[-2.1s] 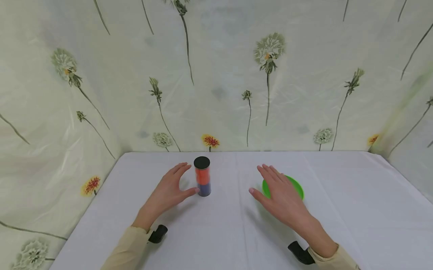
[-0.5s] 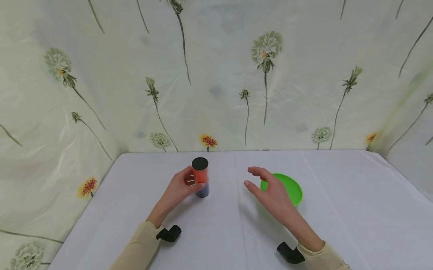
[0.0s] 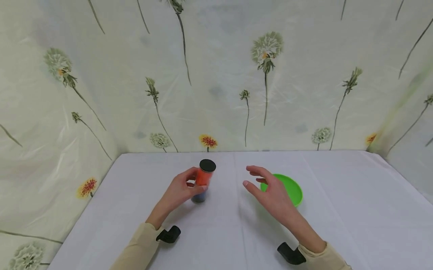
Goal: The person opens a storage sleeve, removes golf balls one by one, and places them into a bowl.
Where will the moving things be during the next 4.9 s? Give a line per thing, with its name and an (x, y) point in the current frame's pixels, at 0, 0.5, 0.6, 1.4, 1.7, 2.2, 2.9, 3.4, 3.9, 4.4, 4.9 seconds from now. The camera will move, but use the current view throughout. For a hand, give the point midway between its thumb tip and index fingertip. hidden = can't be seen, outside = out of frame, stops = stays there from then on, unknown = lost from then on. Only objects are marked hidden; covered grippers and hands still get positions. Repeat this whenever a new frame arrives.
clear plastic ball sleeve: (203, 181) (206, 184) (208, 184) (216, 188) (219, 190) stops
black round lid: (208, 165) (217, 171) (219, 172) (231, 181) (235, 185) (237, 187) stops
orange golf ball: (205, 175) (211, 179) (213, 179) (223, 185) (227, 188) stops
orange golf ball: (202, 183) (205, 185) (206, 185) (212, 189) (214, 192) (217, 194) stops
blue golf ball: (200, 196) (197, 194) (198, 190) (204, 192) (206, 194) stops
left hand: (215, 178) (219, 182) (220, 182) (226, 188) (229, 191) (231, 193) stops
right hand: (253, 173) (250, 175) (249, 175) (244, 179) (242, 183) (242, 185) (242, 183) (243, 182) (244, 183) (243, 184) (243, 187)

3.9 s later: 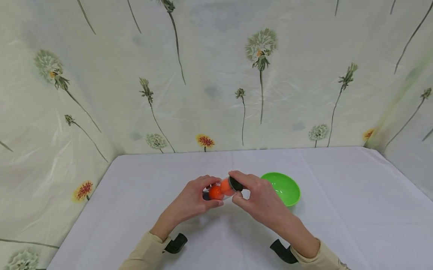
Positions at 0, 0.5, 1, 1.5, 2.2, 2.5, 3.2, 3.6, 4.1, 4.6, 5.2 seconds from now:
clear plastic ball sleeve: (220, 191) (219, 191) (219, 192) (219, 193) (220, 194) (220, 194) (219, 193) (218, 191) (215, 190) (212, 188) (207, 189)
orange golf ball: (227, 187) (226, 188) (226, 189) (226, 190) (227, 191) (227, 192) (226, 190) (225, 188) (223, 188) (219, 185) (213, 183)
orange golf ball: (216, 193) (215, 193) (215, 194) (215, 195) (216, 196) (216, 196) (215, 196) (214, 194) (211, 193) (209, 191) (205, 190)
blue golf ball: (206, 195) (205, 195) (205, 196) (206, 196) (206, 198) (206, 199) (205, 197) (204, 195) (202, 195) (200, 194) (196, 195)
left hand: (231, 191) (230, 192) (230, 194) (230, 195) (232, 196) (231, 196) (230, 195) (229, 193) (226, 192) (224, 191) (220, 189)

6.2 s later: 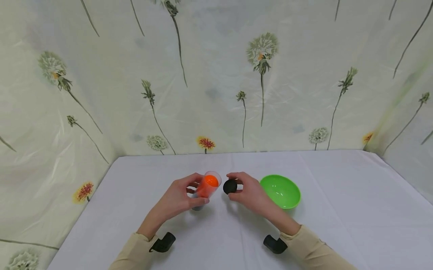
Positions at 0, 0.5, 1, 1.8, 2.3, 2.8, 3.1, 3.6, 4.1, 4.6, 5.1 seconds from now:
black round lid: (230, 187) (225, 184) (223, 182) stops
orange golf ball: (210, 184) (209, 184) (208, 184) (208, 184) (208, 185) (209, 185) (209, 185) (211, 187) (214, 188) (216, 188) (219, 190)
right hand: (236, 183) (232, 181) (229, 180) (227, 184) (228, 183) (231, 179) (234, 178) (238, 179) (238, 181) (236, 184) (235, 187)

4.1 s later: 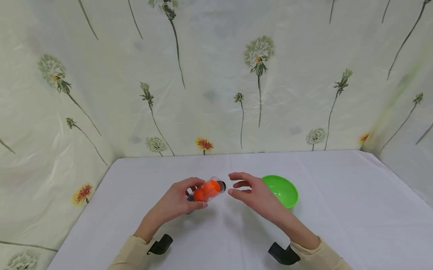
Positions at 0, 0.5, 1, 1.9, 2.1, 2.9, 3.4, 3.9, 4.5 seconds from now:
orange golf ball: (212, 188) (214, 189) (217, 191) (216, 192) (216, 192) (215, 192) (218, 192) (223, 193) (227, 192)
right hand: (236, 181) (234, 184) (233, 187) stops

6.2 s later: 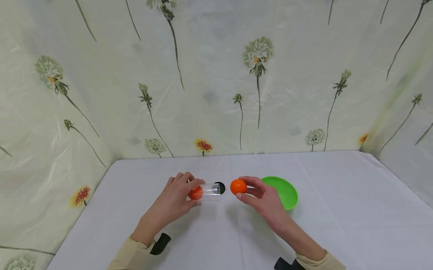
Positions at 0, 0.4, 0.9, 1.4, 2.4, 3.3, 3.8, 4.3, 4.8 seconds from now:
orange golf ball: (238, 187) (249, 182) (264, 180) (272, 184) (270, 192) (269, 195) stops
right hand: (245, 185) (256, 180) (270, 177) (277, 180) (275, 191) (274, 193) (274, 187) (274, 182) (262, 179)

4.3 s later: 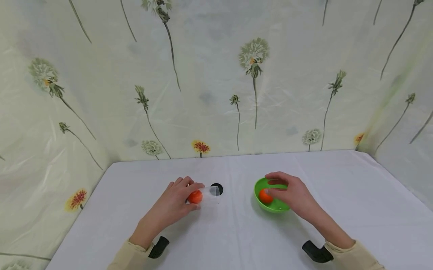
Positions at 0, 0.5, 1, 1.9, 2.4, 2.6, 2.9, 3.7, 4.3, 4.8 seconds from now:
orange golf ball: (196, 197) (195, 196) (195, 196) (195, 194) (194, 194) (194, 194) (194, 193) (198, 194) (217, 195) (218, 195)
right hand: (271, 182) (260, 179) (246, 181) (225, 188) stops

